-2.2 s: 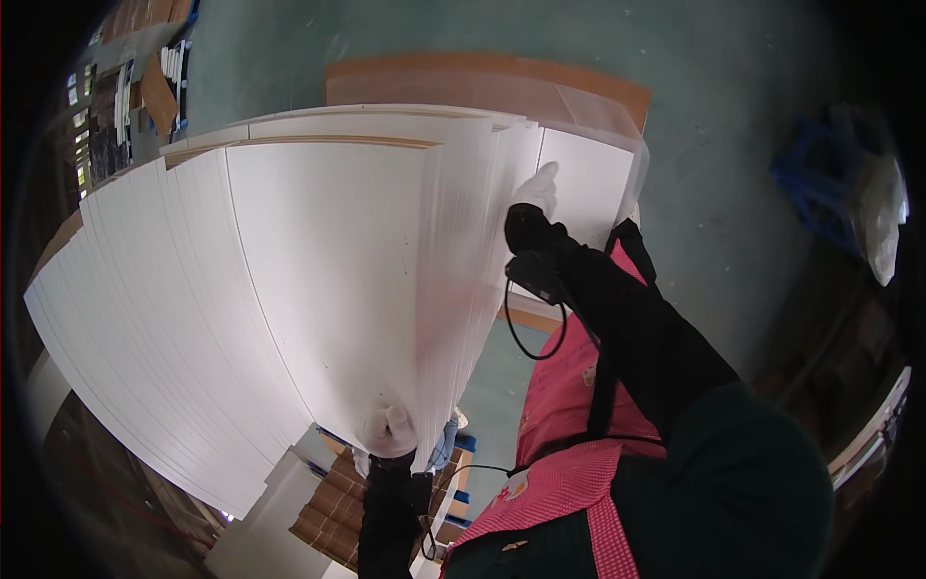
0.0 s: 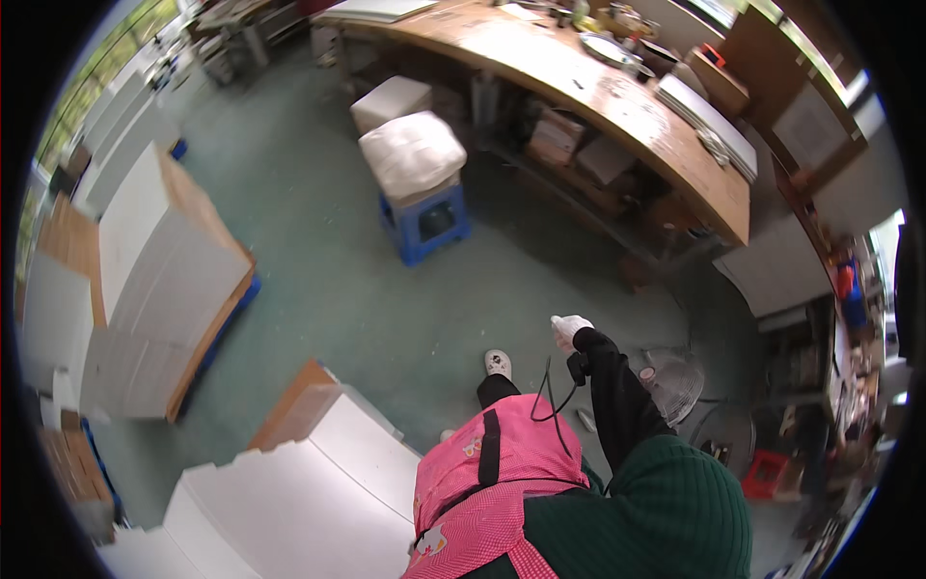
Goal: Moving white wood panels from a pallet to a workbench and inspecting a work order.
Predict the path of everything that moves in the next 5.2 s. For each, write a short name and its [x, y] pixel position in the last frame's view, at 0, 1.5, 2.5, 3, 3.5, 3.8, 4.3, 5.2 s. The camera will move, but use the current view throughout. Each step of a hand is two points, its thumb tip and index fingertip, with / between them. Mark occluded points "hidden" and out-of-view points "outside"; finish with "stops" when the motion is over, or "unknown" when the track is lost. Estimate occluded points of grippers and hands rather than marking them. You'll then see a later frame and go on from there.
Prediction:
small stack of white wood panels: [708, 124] [708, 124] [708, 124] [708, 124] [717, 136] [725, 128] [734, 154] hidden
left hand: [259, 576]/outside [756, 148]/[752, 159] [769, 156]/[764, 165] [669, 75]/[661, 77] [683, 82]/[676, 85] [674, 80]/[668, 85] [665, 101]/[658, 110] [703, 151]/[696, 159]
right hand: [557, 310]/[559, 325] [773, 149]/[769, 151] [780, 174]/[774, 172] [787, 177]/[778, 188] [774, 170]/[768, 175] [783, 143]/[775, 148] [803, 162]/[797, 175] unknown

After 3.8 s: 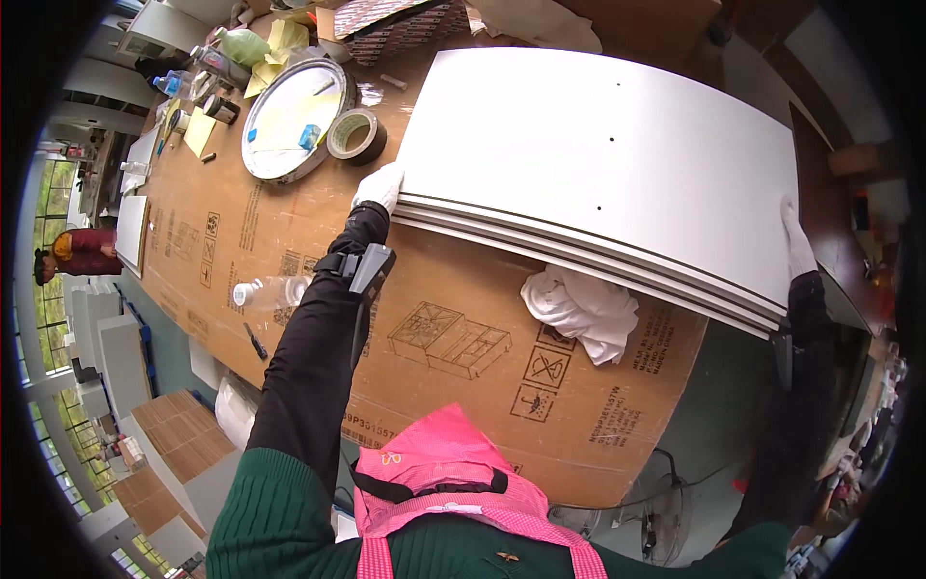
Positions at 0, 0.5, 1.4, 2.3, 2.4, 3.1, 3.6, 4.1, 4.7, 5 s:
small stack of white wood panels: [605, 165] [565, 388] hidden outside outside [491, 518] [365, 484] [350, 326] [442, 387] [381, 472]
left hand: [397, 166]/[400, 172] [362, 344]/[371, 344] [423, 500]/[417, 508] unknown
right hand: [787, 201]/[763, 201] [765, 475]/[743, 458] unknown

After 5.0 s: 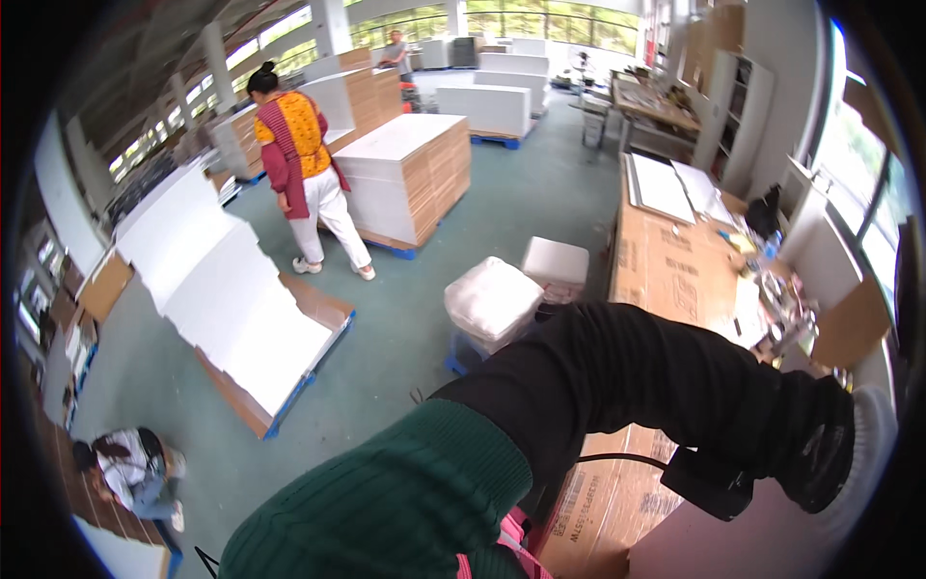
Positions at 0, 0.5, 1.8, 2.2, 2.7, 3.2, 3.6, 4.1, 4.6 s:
small stack of white wood panels: [774, 528] [561, 411] [258, 292] [235, 283] [210, 272] [205, 251] [204, 252] [208, 243] [196, 249]
left hand: [859, 406]/[866, 390] [474, 306]/[485, 300] [183, 316]/[194, 331] [171, 319]/[182, 339] [162, 305]/[171, 326] [161, 292]/[170, 299] [161, 295]/[169, 310] [169, 293]/[180, 297] [153, 309]/[168, 310]
right hand: [718, 517]/[738, 515] [672, 483]/[700, 461] [341, 224]/[346, 237] [291, 209]/[311, 223] [255, 205]/[272, 212] [231, 197]/[247, 204] [228, 201]/[244, 206] [254, 194]/[261, 206] [244, 205]/[256, 211]

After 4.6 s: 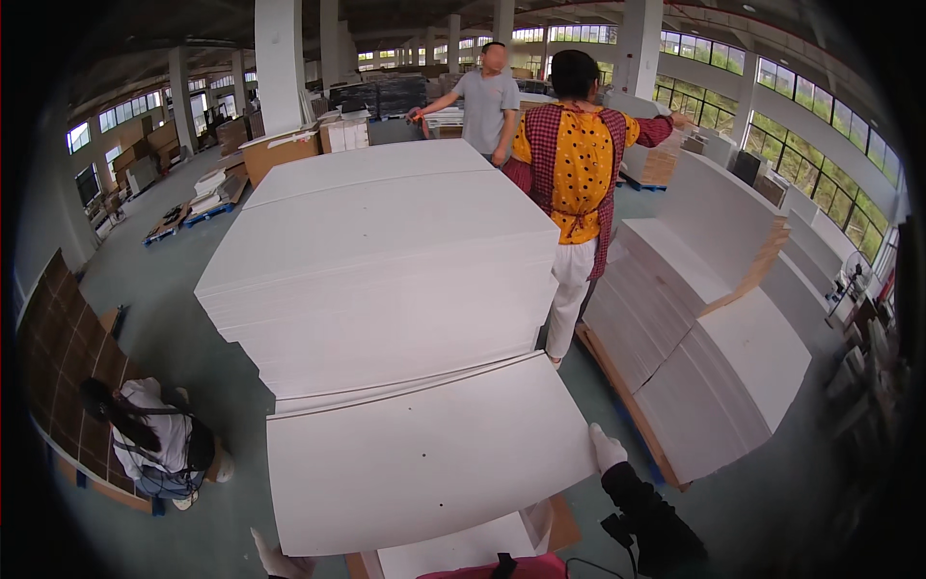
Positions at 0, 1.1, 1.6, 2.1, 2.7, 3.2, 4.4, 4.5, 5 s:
left hand: [259, 531]/[295, 526] [389, 506]/[411, 505] [388, 508]/[406, 509] [393, 514]/[413, 513] stops
right hand: [595, 426]/[601, 441] [727, 341]/[728, 327] [697, 372]/[722, 370] [706, 387]/[725, 386] [698, 400]/[706, 396] [698, 413]/[711, 404] [635, 438]/[629, 436] [624, 444]/[615, 446] [609, 452]/[595, 453]

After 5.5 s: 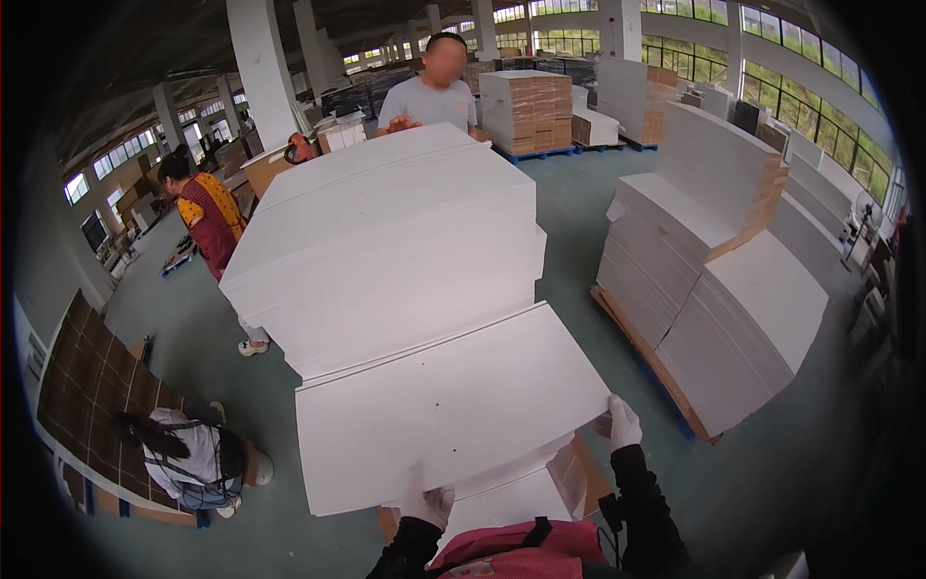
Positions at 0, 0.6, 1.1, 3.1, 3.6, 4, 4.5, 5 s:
small stack of white wood panels: [438, 404] [444, 396] [440, 401] [433, 384] [433, 396] stops
left hand: [412, 467]/[436, 470] [425, 456]/[443, 458] [421, 458]/[443, 462] [373, 457]/[394, 463] [354, 521]/[348, 524] [330, 526]/[319, 525] [313, 506]/[306, 509] [273, 495]/[285, 485]
right hand: [616, 399]/[606, 402] [686, 342]/[710, 335] [725, 313]/[741, 303] [556, 427]/[547, 441] [576, 432]/[557, 437] [541, 430]/[525, 432] [517, 435]/[516, 434] [592, 411]/[585, 407]

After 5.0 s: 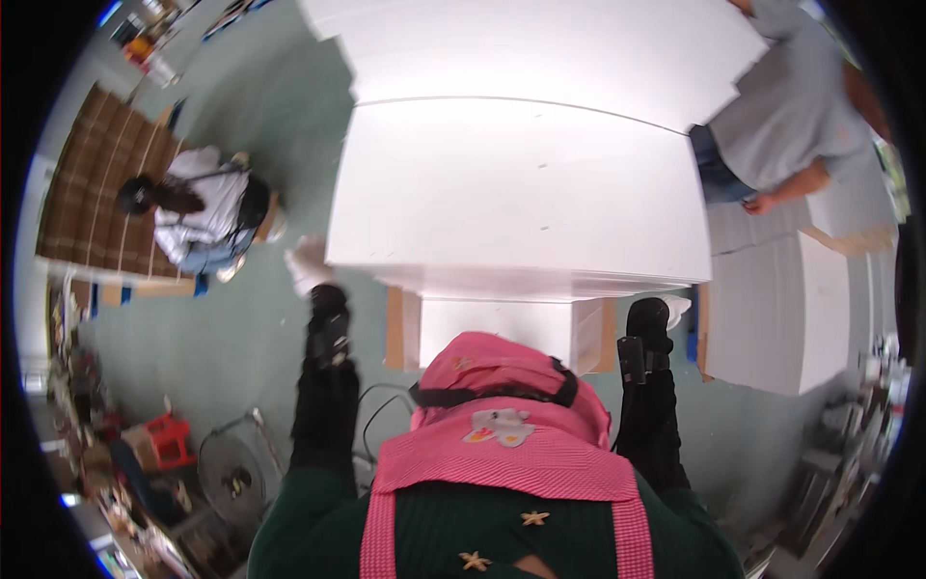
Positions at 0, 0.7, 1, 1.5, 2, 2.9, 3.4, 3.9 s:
small stack of white wood panels: [538, 179] [560, 166] [564, 157] [536, 163] [510, 156] [545, 158] [543, 150] [535, 153]
left hand: [315, 232]/[333, 223] [384, 164]/[372, 187] [397, 150]/[392, 173] [360, 159]/[369, 176] [359, 181]/[365, 170] [361, 155]/[349, 175] [372, 149]/[357, 173] [373, 150]/[356, 181]
right hand: [693, 295]/[685, 284] [732, 241]/[723, 251] [738, 234]/[726, 246] [723, 232]/[706, 244] [814, 235]/[828, 222] [707, 224]/[723, 224] [714, 221]/[729, 216] [714, 223]/[730, 218]

